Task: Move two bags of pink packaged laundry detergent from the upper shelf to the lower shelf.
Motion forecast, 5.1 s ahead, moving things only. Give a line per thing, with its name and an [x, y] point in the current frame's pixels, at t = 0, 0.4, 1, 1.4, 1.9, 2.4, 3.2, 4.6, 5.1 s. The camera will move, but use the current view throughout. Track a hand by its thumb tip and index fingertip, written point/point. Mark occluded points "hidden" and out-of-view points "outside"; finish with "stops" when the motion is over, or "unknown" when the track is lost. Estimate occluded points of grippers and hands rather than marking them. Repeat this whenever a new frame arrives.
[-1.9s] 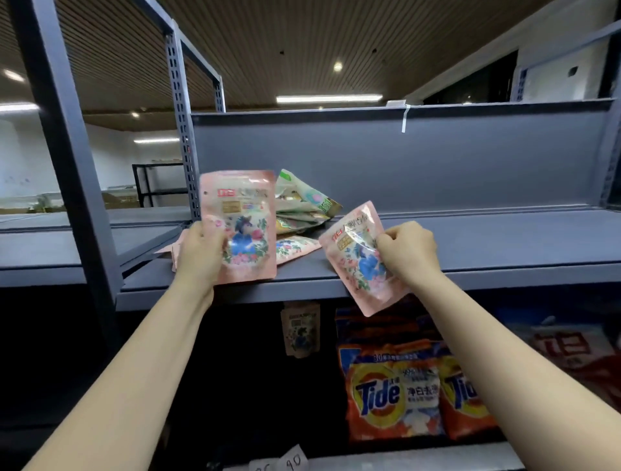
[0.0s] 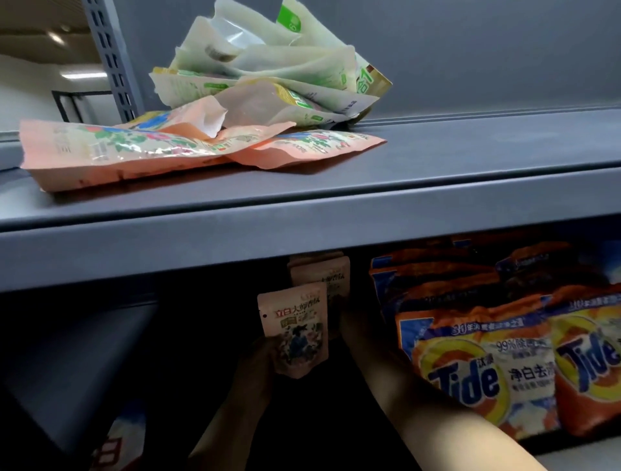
pink detergent pouch: [296, 328] [309, 322] [329, 313] [333, 316] stops
pink detergent pouch: [328, 282] [322, 267] stops
pink detergent pouch: [136, 155] [136, 155] [136, 155] [136, 155] [136, 155] [206, 143] [206, 137] [262, 188] [231, 166]
pink detergent pouch: [310, 148] [310, 148] [310, 148] [310, 148] [310, 148] [305, 153] [311, 163] [423, 52] [418, 53]

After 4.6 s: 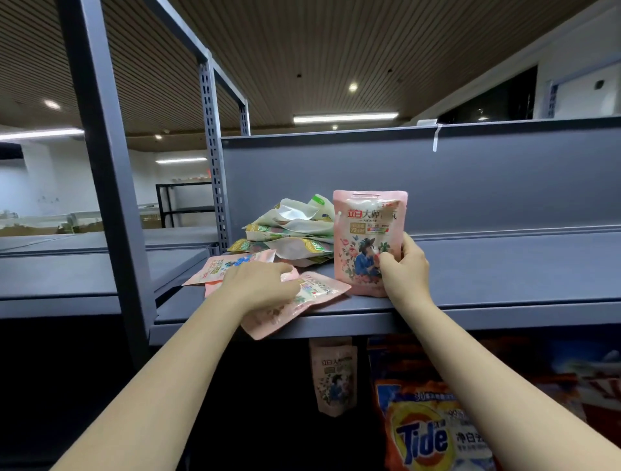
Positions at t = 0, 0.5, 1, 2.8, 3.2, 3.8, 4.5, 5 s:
pink detergent pouch: [291, 303] [279, 296] [266, 317] [315, 410] [334, 405] [338, 396] stops
pink detergent pouch: [369, 243] [367, 243] [391, 254] hidden [336, 360] stops
left hand: [293, 283]/[294, 272] [277, 277]/[272, 278] [247, 301]/[259, 303] [306, 407]/[306, 396] unknown
right hand: [384, 252]/[375, 238] [385, 246]/[371, 242] [413, 264]/[397, 252] unknown

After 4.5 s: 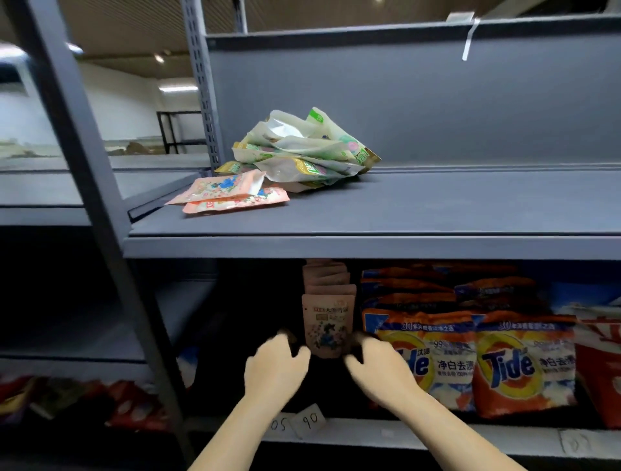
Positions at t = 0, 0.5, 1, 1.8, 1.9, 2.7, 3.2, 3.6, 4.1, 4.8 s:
pink detergent pouch: [219, 187] [219, 187] [230, 188] [200, 190] [184, 181] [195, 167] [213, 165] [216, 159] [191, 183] [250, 338]
pink detergent pouch: [238, 202] [238, 202] [250, 201] [246, 203] [244, 204] [253, 202] [253, 210] [255, 217] [320, 256] [333, 349]
left hand: [304, 340]/[293, 340] [230, 213]/[227, 231] [204, 192]/[184, 190] [157, 182]/[154, 168] [148, 182]/[138, 158] [152, 172]/[144, 147] [179, 162]/[179, 165] [185, 159]/[187, 163] [155, 186]/[160, 196] [222, 332]/[231, 336]
right hand: [346, 353]/[345, 346] [315, 236]/[315, 246] [278, 197]/[277, 196] [265, 187]/[275, 203] [263, 192]/[267, 196] [263, 187]/[295, 184] [264, 199]/[266, 193] [278, 207]/[274, 209] [340, 238]/[342, 245] [362, 354]/[359, 348]

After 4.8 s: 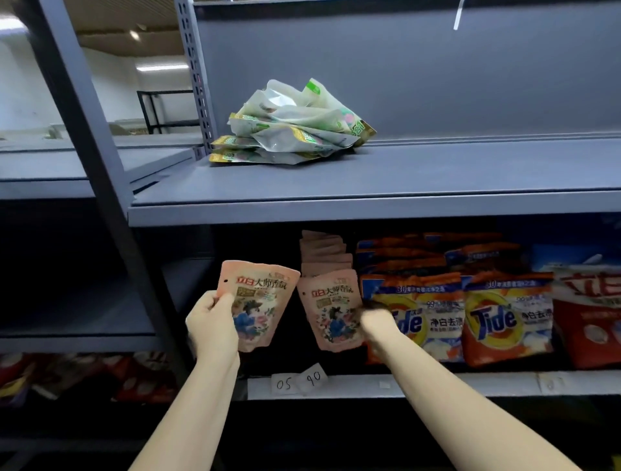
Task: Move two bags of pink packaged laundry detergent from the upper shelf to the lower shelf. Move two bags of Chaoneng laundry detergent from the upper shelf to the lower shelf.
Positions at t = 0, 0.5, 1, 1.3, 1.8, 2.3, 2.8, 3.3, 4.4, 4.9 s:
pink detergent pouch: [253, 304] [297, 316] [321, 322] [324, 319] [332, 315] stops
pink detergent pouch: [334, 310] [326, 283] [330, 278] stops
white and gold Chaoneng pouch: [278, 97] [278, 97] [278, 97] [278, 97] [278, 97] [278, 97] [278, 97] [283, 96] [295, 118] [293, 132]
white and gold Chaoneng pouch: [337, 108] [337, 108] [337, 108] [337, 108] [337, 108] [337, 108] [337, 108] [334, 107] [347, 105] [387, 109]
left hand: [227, 298]/[237, 300] [278, 319]/[282, 313] [304, 323]/[307, 316] [327, 343]/[316, 323] [322, 328]/[309, 317] [317, 314]/[306, 314] [298, 153]/[294, 169] [256, 87]/[257, 99] [277, 106]/[270, 118] [268, 134]/[268, 128]
right hand: [360, 315]/[357, 311] [337, 306]/[332, 301] [344, 326]/[352, 324] [343, 334]/[342, 336] [356, 327]/[358, 332] [356, 321]/[360, 316] [366, 179]/[367, 188] [357, 112]/[357, 122] [361, 103]/[356, 114] [409, 114]/[396, 113]

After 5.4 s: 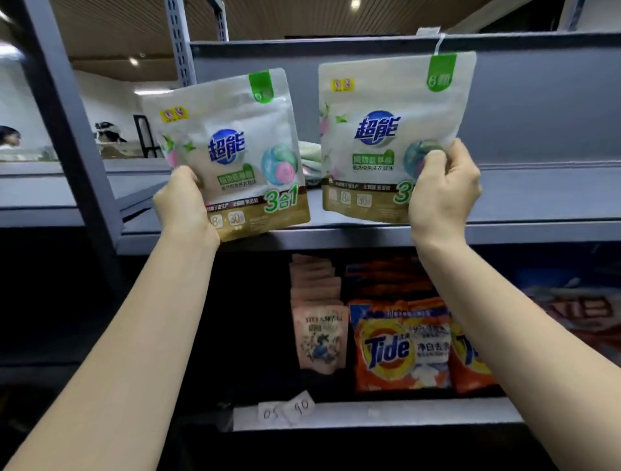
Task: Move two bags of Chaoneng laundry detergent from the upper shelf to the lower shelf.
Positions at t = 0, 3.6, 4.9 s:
white and gold Chaoneng pouch: [231, 155] [251, 284] [251, 283]
white and gold Chaoneng pouch: [390, 138] [252, 256] hidden
left hand: [200, 181]/[199, 177] [248, 298]/[228, 300] [243, 214]/[232, 239]
right hand: [438, 156]/[423, 155] [258, 303]/[276, 288] [294, 235]/[299, 237]

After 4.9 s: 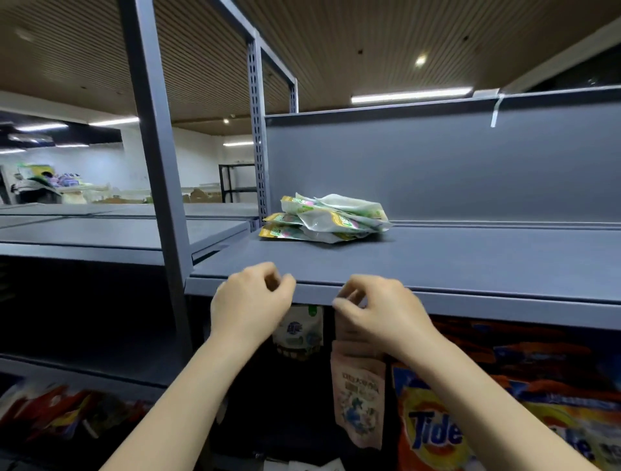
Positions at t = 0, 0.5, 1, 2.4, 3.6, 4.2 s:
white and gold Chaoneng pouch: [310, 206] [313, 207] [334, 212] [299, 182] [245, 204] [213, 303]
white and gold Chaoneng pouch: [354, 207] [354, 207] [349, 211] [368, 216] [392, 244] [331, 366]
left hand: [287, 272]/[274, 295] [292, 196]/[296, 192] [313, 197]/[314, 201] [281, 179]/[261, 149] [210, 224]/[206, 237] [176, 334]/[178, 351]
right hand: [331, 296]/[337, 297] [382, 201]/[390, 199] [372, 221]/[359, 215] [392, 224]/[382, 211] [398, 239]/[386, 241] [375, 358]/[375, 378]

